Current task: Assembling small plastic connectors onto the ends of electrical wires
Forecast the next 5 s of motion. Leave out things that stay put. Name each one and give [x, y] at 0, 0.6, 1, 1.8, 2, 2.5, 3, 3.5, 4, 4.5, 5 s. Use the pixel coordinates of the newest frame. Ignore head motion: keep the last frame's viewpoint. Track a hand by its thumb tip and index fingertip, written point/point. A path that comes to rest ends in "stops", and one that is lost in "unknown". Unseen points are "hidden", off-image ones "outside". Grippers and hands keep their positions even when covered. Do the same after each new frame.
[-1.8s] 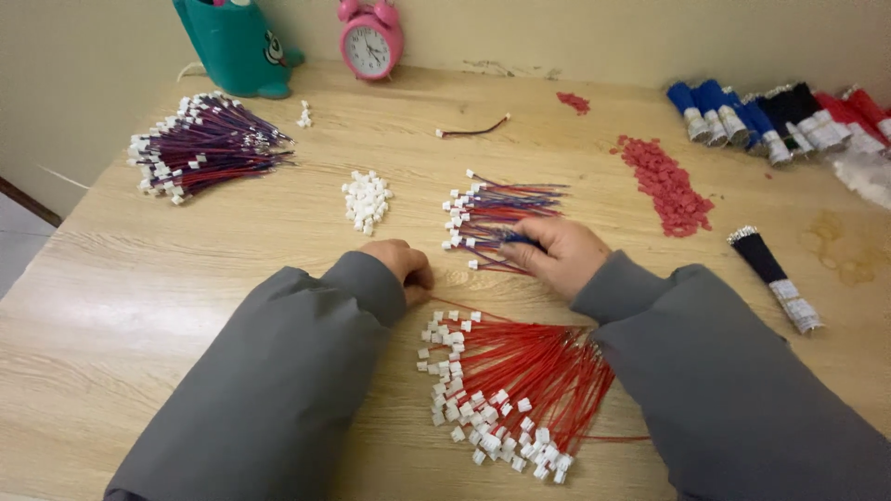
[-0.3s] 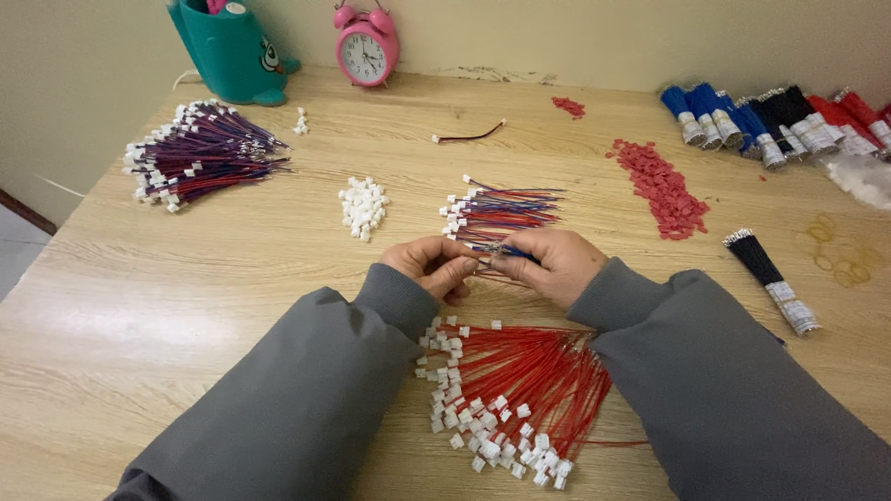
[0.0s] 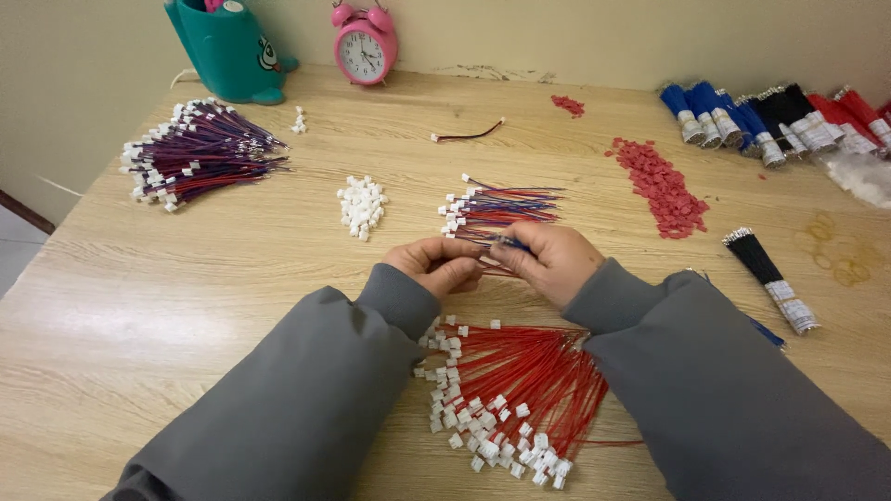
small bunch of blue wires: [514, 244] [523, 244] [521, 247] [509, 252] [517, 245] [632, 191] [575, 229] [540, 256] stops
red wire with white connector: hidden hidden hidden hidden hidden hidden hidden [497, 305] [503, 286] [503, 275] [504, 274]
left hand: [474, 264]/[478, 252] [469, 265]/[476, 244] [466, 258]/[478, 245] [466, 254]/[476, 247] [471, 250]/[480, 243] [480, 248]/[479, 202] [492, 297]/[498, 281] [500, 317]/[503, 302] [488, 270]/[488, 264] [479, 264]/[490, 255] [481, 265]/[488, 254]
right hand: [500, 252]/[500, 256] [498, 254]/[503, 253] [498, 256]/[503, 252] [492, 262]/[495, 254] [494, 253]/[495, 252] [614, 178]/[585, 189] [552, 222]/[542, 222] [508, 265]/[511, 266] [508, 269]/[510, 268] [511, 266]/[512, 259] [511, 268]/[512, 268]

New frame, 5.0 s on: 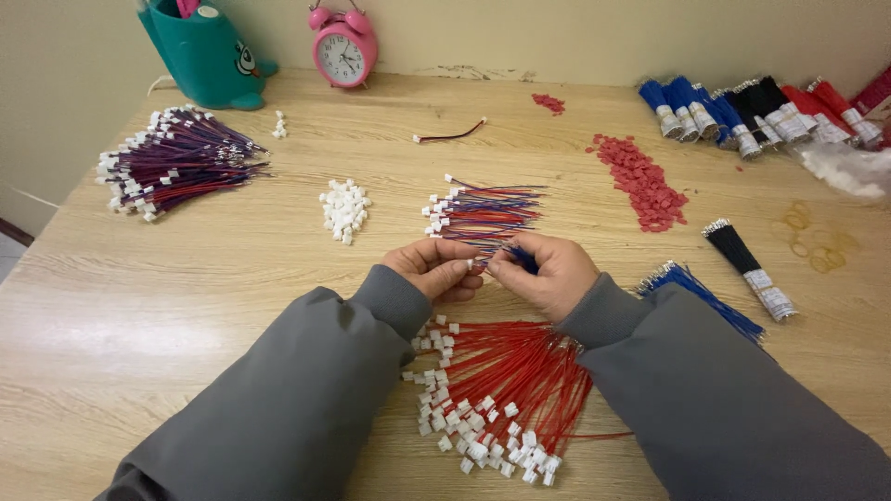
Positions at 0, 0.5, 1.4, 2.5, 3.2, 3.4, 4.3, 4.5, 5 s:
small bunch of blue wires: [522, 257] [515, 264] [486, 312] [495, 295] [506, 276] [505, 279] [511, 263] stops
red wire with white connector: hidden hidden [464, 296] [469, 302] [486, 310] [485, 310] [490, 305] [497, 299] [489, 289]
left hand: [465, 265]/[472, 253] [472, 268]/[475, 256] [454, 293]/[463, 279] [455, 274]/[458, 281] [472, 293]/[473, 275] [465, 280]/[463, 273] [469, 273]/[469, 268] [462, 270]/[470, 263] [458, 262]/[467, 258]
right hand: [494, 267]/[495, 267] [492, 271]/[496, 268] [476, 328]/[485, 314] [482, 316]/[488, 304] [491, 287]/[493, 285] [484, 289]/[486, 277] [484, 270]/[490, 267] stops

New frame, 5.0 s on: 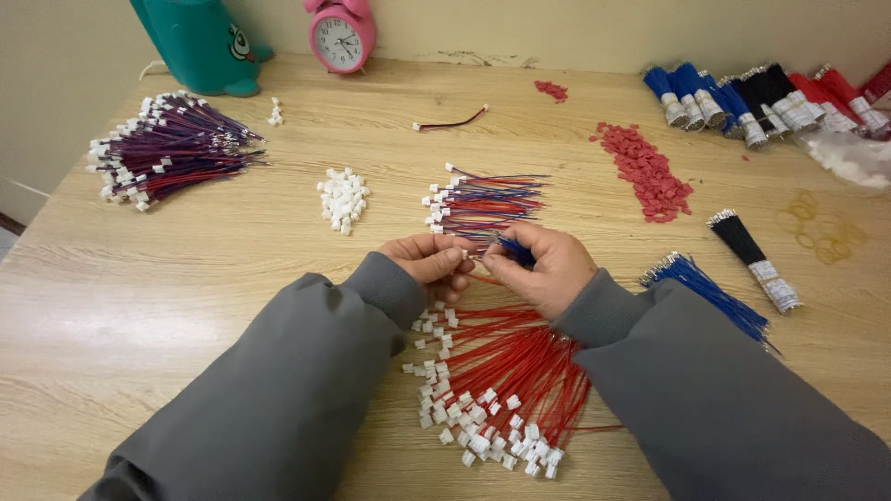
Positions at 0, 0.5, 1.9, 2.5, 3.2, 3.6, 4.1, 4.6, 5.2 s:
red wire with white connector: [490, 280] [492, 285] [488, 272] [490, 265] [486, 264] stops

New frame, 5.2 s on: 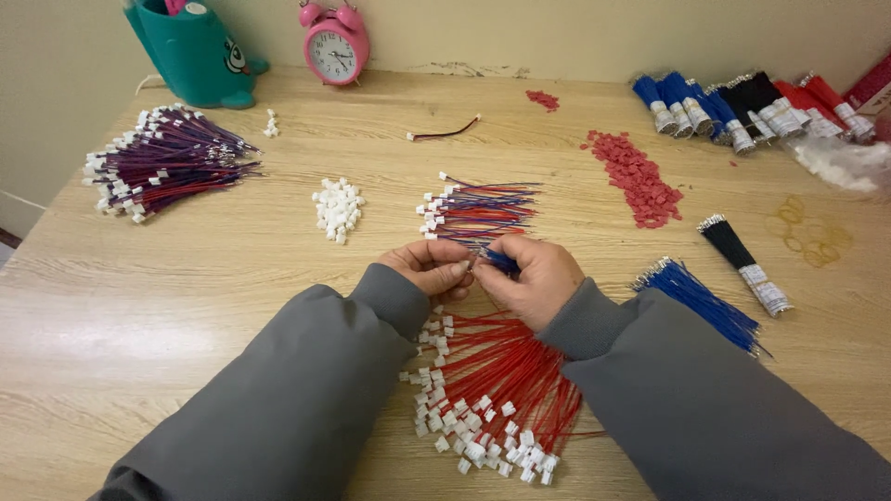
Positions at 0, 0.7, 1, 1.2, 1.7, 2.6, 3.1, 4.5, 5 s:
small bunch of blue wires: [501, 262] [533, 218] [490, 259] [498, 266] [516, 226] [487, 257] [502, 254] [505, 259] [508, 259]
red wire with white connector: hidden hidden hidden hidden [492, 297] [492, 292] [490, 286] [525, 282] [510, 313]
left hand: [462, 268]/[464, 254] [433, 244]/[443, 222] [452, 249]/[462, 226] [449, 247]/[465, 226] [444, 250]/[449, 239] [469, 265]/[470, 263] [463, 259]/[466, 257] stops
right hand: [481, 271]/[486, 268] [523, 222]/[516, 219] [481, 269]/[482, 277] [479, 275]/[484, 280] [509, 228]/[505, 234] [485, 266]/[486, 279] [485, 262]/[485, 265] [486, 271]/[493, 264] [486, 272]/[492, 271]

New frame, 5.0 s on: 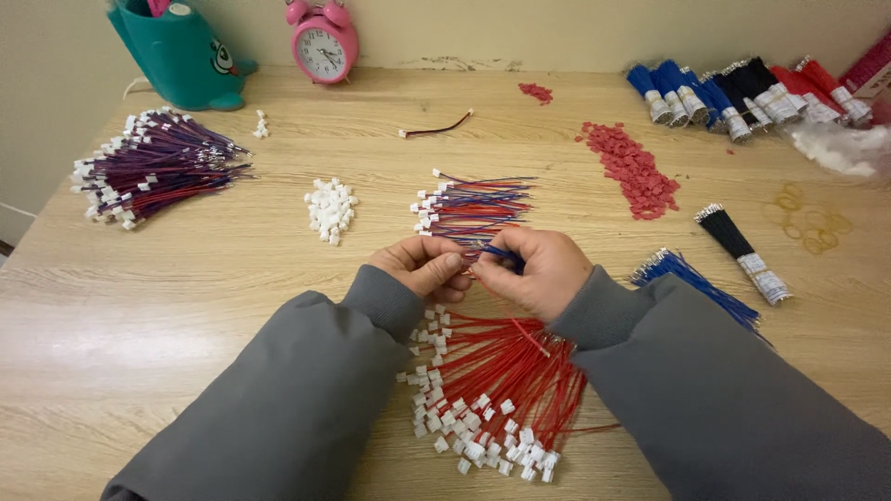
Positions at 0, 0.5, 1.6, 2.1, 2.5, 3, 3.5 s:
small bunch of blue wires: [503, 255] [499, 257] [460, 200] [477, 254] [478, 259] [497, 247] [497, 228]
small pile of red and blue wires with connectors: [471, 207] [471, 207] [459, 186] [473, 180] stops
red wire with white connector: [507, 309] [473, 272] hidden hidden hidden hidden hidden
red wire with white connector: hidden hidden hidden [475, 314] [465, 312] [478, 313] [492, 268]
left hand: [456, 258]/[459, 254] [459, 258]/[462, 256] [448, 309]/[454, 287] [452, 287]/[458, 277] [452, 266]/[453, 259] [454, 259]/[458, 256] [458, 246]/[459, 246]
right hand: [481, 268]/[487, 267] [473, 267]/[481, 266] [455, 211]/[462, 225] [470, 263]/[475, 271] [470, 267]/[475, 273] [472, 258]/[476, 251] [480, 235]/[486, 245]

